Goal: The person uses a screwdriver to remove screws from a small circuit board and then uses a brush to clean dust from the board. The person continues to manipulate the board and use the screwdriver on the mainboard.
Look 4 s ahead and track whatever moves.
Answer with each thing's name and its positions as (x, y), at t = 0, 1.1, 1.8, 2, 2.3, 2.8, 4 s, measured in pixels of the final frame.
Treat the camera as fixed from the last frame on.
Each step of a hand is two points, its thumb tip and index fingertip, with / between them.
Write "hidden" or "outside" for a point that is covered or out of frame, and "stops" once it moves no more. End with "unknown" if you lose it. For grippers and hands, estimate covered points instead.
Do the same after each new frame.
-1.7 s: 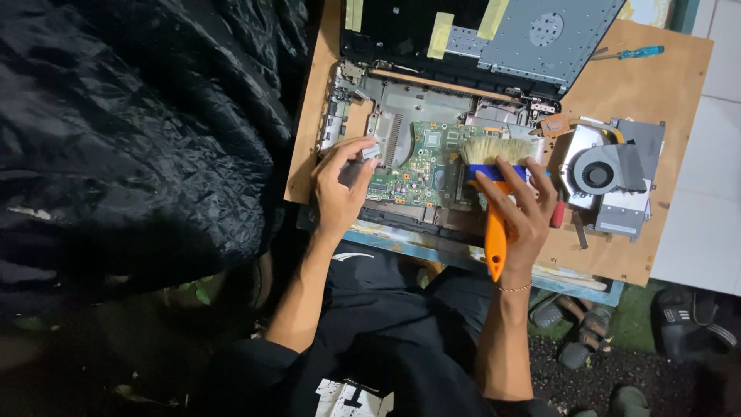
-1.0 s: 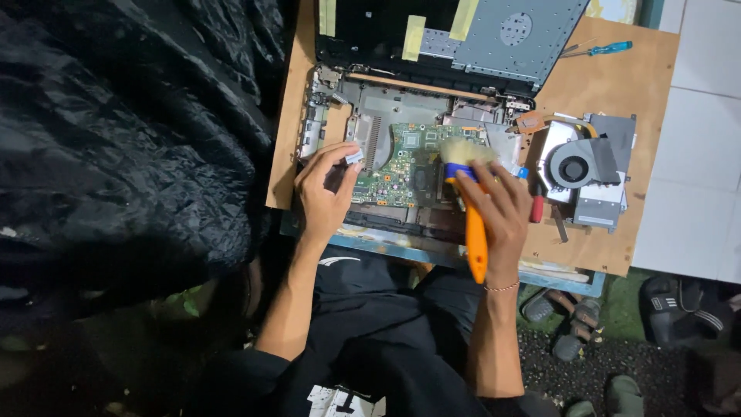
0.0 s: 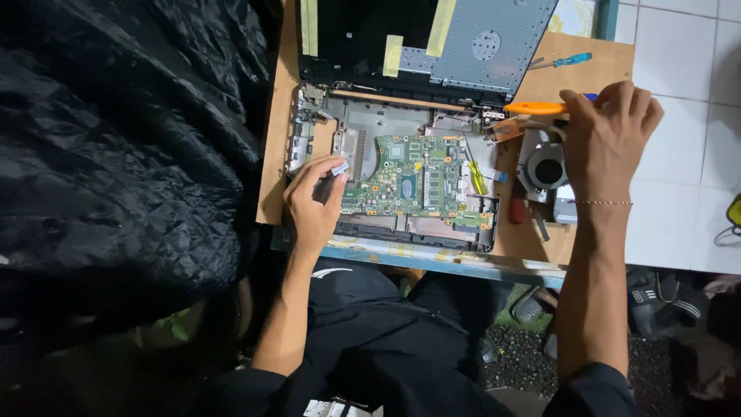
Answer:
orange-handled paintbrush: (559, 108) (585, 137) (594, 167) (608, 168) (632, 181) (641, 191) (536, 144)
right hand: (571, 109)/(565, 92) (591, 159)/(600, 146) (601, 168)/(596, 171) (613, 170)/(612, 171) (640, 174)/(643, 170) (657, 187)/(647, 182) (503, 168)/(505, 163)

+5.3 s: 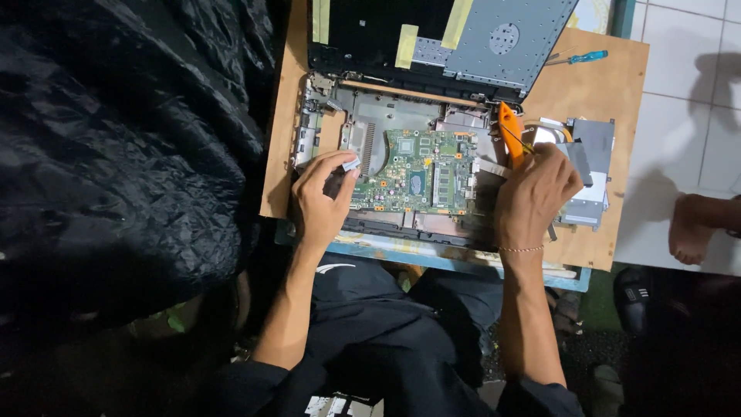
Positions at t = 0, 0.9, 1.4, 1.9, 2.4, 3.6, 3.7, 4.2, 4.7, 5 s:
small yellow screwdriver: (524, 145) (539, 159) (491, 175) (445, 189) (450, 190) hidden hidden (406, 210) (413, 210) (414, 207)
small circuit board with white label: (351, 164) (350, 163) (352, 165) (346, 162) hidden (365, 174) (366, 176) (379, 183) stops
left hand: (354, 166)/(355, 159) (352, 165)/(353, 155) (355, 170)/(353, 157) (348, 166)/(350, 152) (365, 182)/(387, 166) (371, 182)/(361, 145) (373, 182)/(367, 147) (382, 188)/(378, 171) (374, 186)/(377, 170) (375, 187)/(376, 172)
right hand: (531, 161)/(533, 151) (559, 170)/(547, 154) (523, 174)/(511, 192) (480, 185)/(477, 179) (422, 193)/(444, 199) (413, 185)/(422, 193) (398, 184)/(413, 190) (389, 189)/(402, 211) (393, 184)/(408, 203) (403, 182)/(406, 194)

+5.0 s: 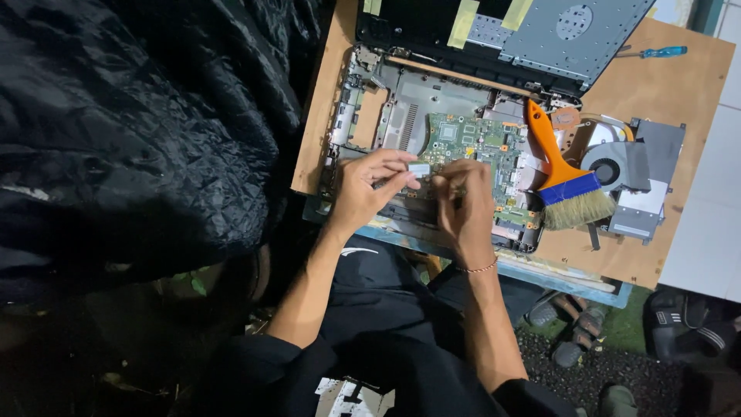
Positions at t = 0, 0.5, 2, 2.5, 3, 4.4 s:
small yellow screwdriver: (455, 199) (497, 189) hidden hidden (433, 170) (409, 172)
small circuit board with white label: (419, 169) (412, 167) (422, 159) (413, 158) (388, 169) (384, 170)
left hand: (415, 174)/(418, 158) (407, 172)/(405, 173) (370, 150)/(386, 142) (395, 191)/(401, 141) (388, 187)/(390, 142) (389, 187)/(386, 160)
right hand: (443, 173)/(445, 186) (487, 174)/(472, 182) (430, 158)/(431, 148) (419, 160)/(422, 147) (416, 164)/(414, 155) (397, 173)/(391, 164)

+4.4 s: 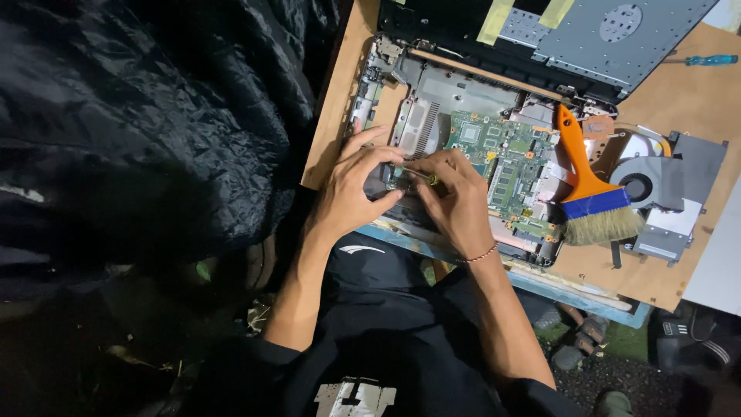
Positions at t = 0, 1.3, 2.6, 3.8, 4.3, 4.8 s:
small yellow screwdriver: (426, 177) (423, 181) (514, 251) (430, 206) (419, 218) (416, 225)
left hand: (404, 191)/(403, 164) (405, 190)/(409, 169) (408, 173)/(410, 170) (407, 175)/(410, 163) (413, 185)/(412, 182) (409, 181)/(407, 181)
right hand: (414, 177)/(408, 167) (416, 177)/(413, 164) (506, 223)/(509, 223) (431, 185)/(426, 182) (416, 190)/(414, 185) (416, 194)/(406, 184)

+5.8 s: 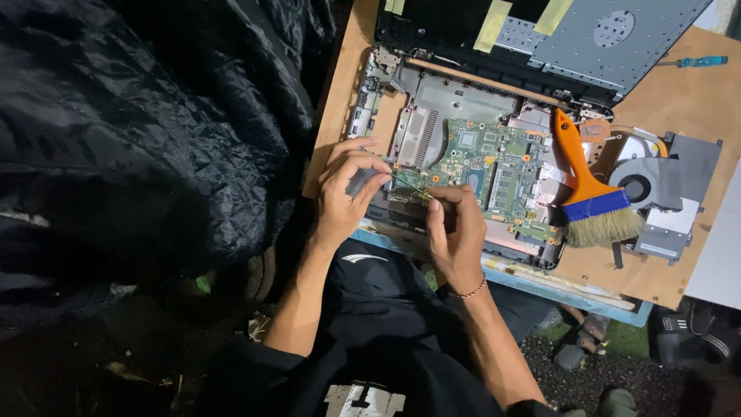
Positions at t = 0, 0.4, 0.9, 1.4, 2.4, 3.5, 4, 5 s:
small yellow screwdriver: (420, 192) (423, 191) (425, 191) (442, 186) (451, 186) (417, 185) hidden hidden
left hand: (389, 170)/(386, 172) (391, 171)/(387, 175) (395, 179)/(388, 163) (409, 188)/(408, 174) (409, 200)/(410, 184) (404, 200)/(405, 186) (405, 202)/(406, 190) (403, 202)/(402, 197)
right hand: (437, 198)/(428, 190) (440, 196)/(429, 186) (443, 195)/(431, 185) (462, 196)/(451, 181) (455, 189)/(450, 177) (422, 192)/(419, 188) (442, 181)/(441, 185) (403, 175)/(376, 153)

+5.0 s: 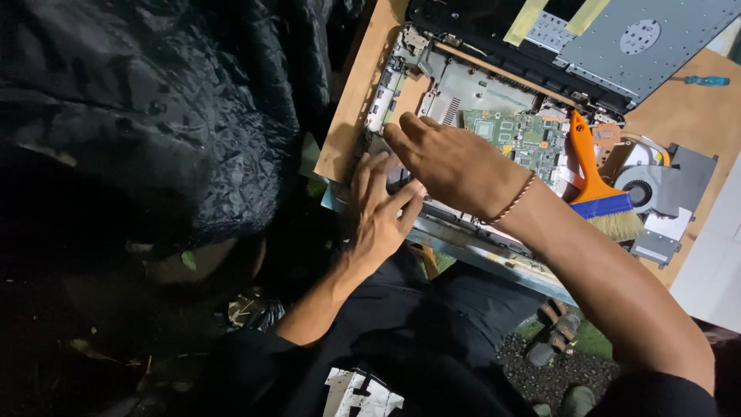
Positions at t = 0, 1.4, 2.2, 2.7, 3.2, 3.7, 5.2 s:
left hand: (421, 187)/(421, 183) (422, 188)/(421, 183) (423, 187)/(422, 182) (424, 187)/(422, 184) (425, 188)/(425, 181) (427, 188)/(427, 183) (428, 195)/(434, 147)
right hand: (425, 161)/(399, 136) (443, 164)/(400, 147) (441, 162)/(397, 142) (447, 164)/(406, 149) (449, 162)/(407, 148) (454, 164)/(409, 153) (582, 257)/(603, 243)

